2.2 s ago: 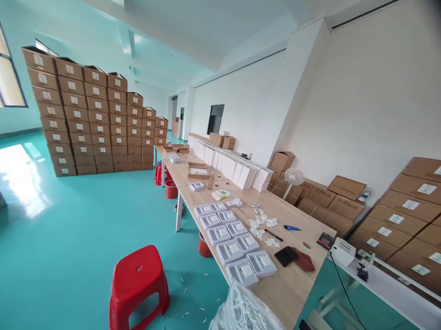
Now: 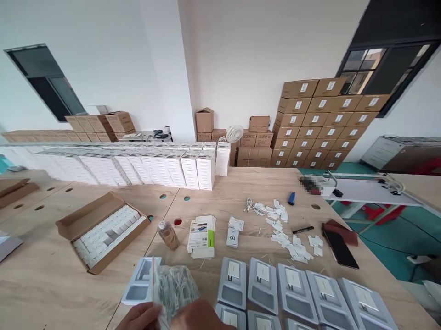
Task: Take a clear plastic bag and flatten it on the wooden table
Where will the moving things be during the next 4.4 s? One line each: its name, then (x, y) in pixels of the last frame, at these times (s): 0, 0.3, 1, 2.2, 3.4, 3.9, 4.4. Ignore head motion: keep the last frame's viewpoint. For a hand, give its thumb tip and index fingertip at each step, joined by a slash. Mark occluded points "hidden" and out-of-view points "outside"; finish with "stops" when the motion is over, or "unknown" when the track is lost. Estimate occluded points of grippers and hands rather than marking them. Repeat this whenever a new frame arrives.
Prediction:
clear plastic bag: hidden (174, 289) (178, 294) (174, 320) hidden hidden (148, 288)
bunch of white cables: hidden (176, 287) (176, 288) (173, 314) hidden hidden (145, 290)
small bottle of brown drink: (168, 236) (168, 236) (168, 236) (168, 236) (164, 232) (141, 234) (115, 237)
white plastic packaging tray: (141, 280) (141, 280) (141, 280) (141, 280) (141, 280) (141, 280) (128, 279)

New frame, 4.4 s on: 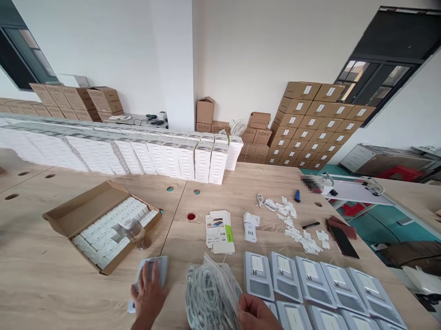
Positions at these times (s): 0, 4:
clear plastic bag: (212, 295) (212, 258)
bunch of white cables: (209, 298) (211, 260)
white plastic packaging tray: (150, 280) (144, 267)
left hand: (160, 281)/(159, 263) (193, 249)/(187, 266)
right hand: (240, 315)/(244, 317) (219, 277)/(216, 276)

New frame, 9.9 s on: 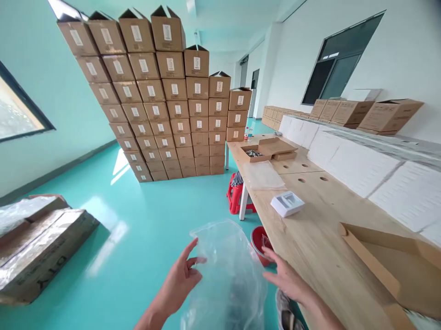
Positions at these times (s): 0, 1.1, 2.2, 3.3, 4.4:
clear plastic bag: (226, 277) (240, 150) (261, 158) (263, 161) (259, 161)
left hand: (202, 270)/(197, 243) (230, 140)/(229, 145) (267, 154)/(271, 151) (268, 157)/(272, 153) (256, 141)/(254, 143)

